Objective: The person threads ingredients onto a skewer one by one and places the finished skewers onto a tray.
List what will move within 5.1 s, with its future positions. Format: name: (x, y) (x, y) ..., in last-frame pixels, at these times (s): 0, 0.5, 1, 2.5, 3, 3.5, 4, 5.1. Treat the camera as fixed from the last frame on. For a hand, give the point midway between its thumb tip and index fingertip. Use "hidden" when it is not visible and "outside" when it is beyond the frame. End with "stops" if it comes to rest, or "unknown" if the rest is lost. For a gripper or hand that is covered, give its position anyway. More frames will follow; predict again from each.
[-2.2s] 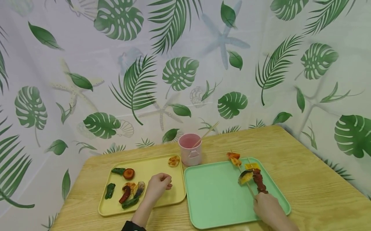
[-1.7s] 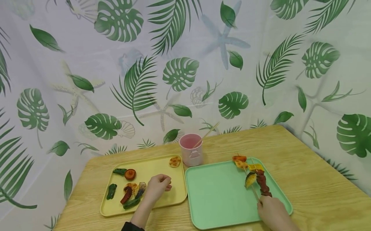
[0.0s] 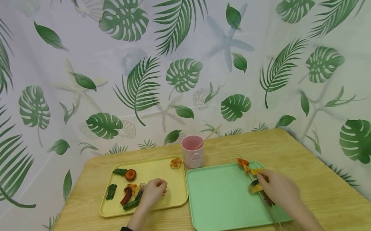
bamboo skewer: (208, 137) (208, 137) (208, 138) (226, 177) (231, 204) (206, 196) (201, 199) (200, 201)
pale oyster-like food slice: (141, 190) hidden hidden (144, 189) (157, 171) (175, 169) (179, 171) (179, 173)
left hand: (174, 177) (168, 177) (161, 179) (151, 184) (167, 168) (181, 167) (184, 167) (181, 168)
right hand: (255, 171) (223, 134) (214, 133) (234, 159) (222, 170) (201, 184) (197, 188) (197, 191)

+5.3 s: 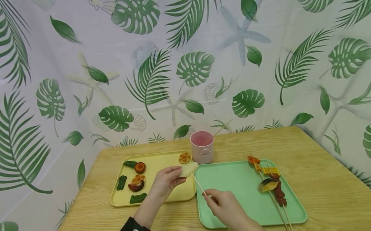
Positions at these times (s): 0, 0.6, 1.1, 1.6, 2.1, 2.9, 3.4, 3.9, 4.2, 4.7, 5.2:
bamboo skewer: (208, 198) (211, 201) (201, 190) (201, 188) (202, 180) (204, 176) (214, 180) (214, 181) (214, 183) (218, 189) (227, 174)
pale oyster-like food slice: (188, 169) (198, 170) (178, 161) (185, 166) (197, 171) (202, 175) (212, 179) (213, 181) (213, 183) (218, 187) (224, 172)
dark red octopus tentacle: (136, 187) (136, 187) (136, 187) (136, 187) (136, 187) (136, 187) (136, 187) (137, 183) (145, 174) (165, 173) (173, 162)
left hand: (190, 164) (198, 164) (181, 159) (188, 162) (199, 168) (183, 169) (145, 178) (147, 179) (156, 174) (174, 172) (181, 157)
right hand: (205, 189) (206, 185) (214, 199) (220, 204) (215, 193) (214, 184) (223, 188) (224, 190) (224, 191) (232, 194) (237, 182)

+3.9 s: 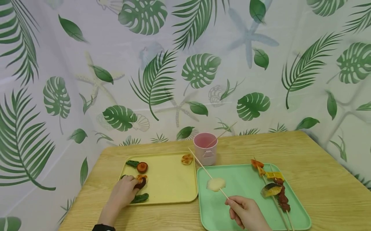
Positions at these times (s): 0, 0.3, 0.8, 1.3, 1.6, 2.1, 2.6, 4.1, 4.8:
bamboo skewer: (217, 185) (217, 187) (222, 192) (232, 178) (225, 184) (226, 188) (225, 189) (224, 189) (217, 197)
pale oyster-like food slice: (216, 184) (216, 186) (221, 191) (229, 176) (224, 183) (225, 188) (225, 188) (224, 189) (216, 195)
dark red octopus tentacle: (140, 184) (148, 176) (169, 176) (178, 165) (179, 163) (178, 163) (178, 159) stops
left hand: (149, 180) (159, 176) (178, 175) (185, 159) (185, 158) (182, 156) (182, 156) (181, 156) (180, 157)
right hand: (227, 194) (228, 195) (236, 198) (241, 186) (239, 190) (241, 194) (240, 194) (240, 196) (232, 203)

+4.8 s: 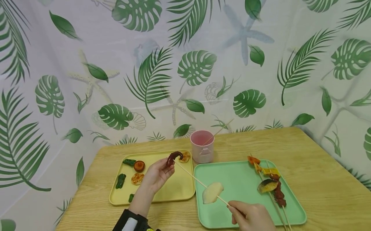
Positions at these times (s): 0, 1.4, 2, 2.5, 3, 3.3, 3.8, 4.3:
bamboo skewer: (214, 194) (211, 192) (211, 191) (209, 188) (206, 183) (206, 182) (208, 180) (216, 178)
pale oyster-like food slice: (213, 192) (210, 191) (210, 190) (205, 184) (203, 179) (203, 178) (204, 176) (213, 176)
dark red octopus tentacle: (173, 157) (179, 155) (179, 157) (192, 165) (193, 161) (197, 164) (198, 163) (205, 163)
left hand: (176, 155) (181, 157) (181, 158) (194, 164) (194, 162) (197, 164) (198, 163) (174, 160)
right hand: (228, 200) (224, 200) (224, 197) (218, 192) (215, 187) (213, 185) (216, 183) (224, 185)

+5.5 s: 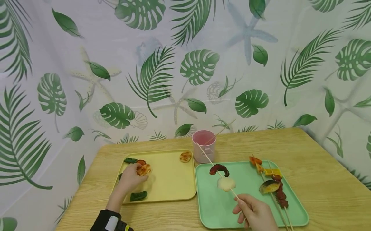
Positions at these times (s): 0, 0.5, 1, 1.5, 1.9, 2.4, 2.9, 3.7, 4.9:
bamboo skewer: (228, 186) (229, 186) (226, 191) (226, 191) (225, 190) (226, 190) (222, 196) (219, 195) (216, 188)
pale oyster-like food slice: (227, 184) (228, 184) (225, 190) (225, 190) (224, 190) (225, 190) (221, 195) (219, 194) (216, 188)
dark red octopus tentacle: (219, 169) (218, 171) (213, 175) (214, 174) (213, 174) (214, 175) (210, 179) (207, 180) (206, 173)
lotus root slice: (144, 169) (168, 166) (176, 159) (180, 158) (182, 156) (178, 157) (176, 157) (182, 163) (195, 168)
left hand: (155, 167) (177, 162) (184, 156) (185, 156) (187, 155) (184, 155) (182, 155) (187, 160) (199, 166)
right hand: (237, 193) (240, 192) (240, 198) (239, 198) (238, 197) (239, 198) (236, 203) (233, 203) (228, 196)

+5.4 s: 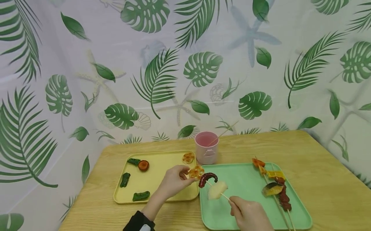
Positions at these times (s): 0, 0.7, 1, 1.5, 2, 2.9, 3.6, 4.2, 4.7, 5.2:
bamboo skewer: (219, 191) (230, 193) (230, 193) (231, 195) (229, 197) (220, 198) stops
pale oyster-like food slice: (217, 190) (228, 192) (230, 193) (230, 194) (228, 196) (220, 198) stops
dark red octopus tentacle: (207, 177) (218, 178) (220, 179) (219, 180) (217, 182) (208, 183) stops
lotus root slice: (196, 172) (207, 174) (209, 175) (208, 176) (206, 178) (196, 179) stops
green pepper: (141, 196) (143, 194) (143, 188) (146, 181) (158, 166) (180, 164) (181, 165) stops
left hand: (196, 169) (151, 187) (152, 185) (154, 178) (164, 165) (184, 163) (186, 164) stops
right hand: (231, 196) (241, 199) (242, 200) (243, 201) (240, 202) (235, 205) stops

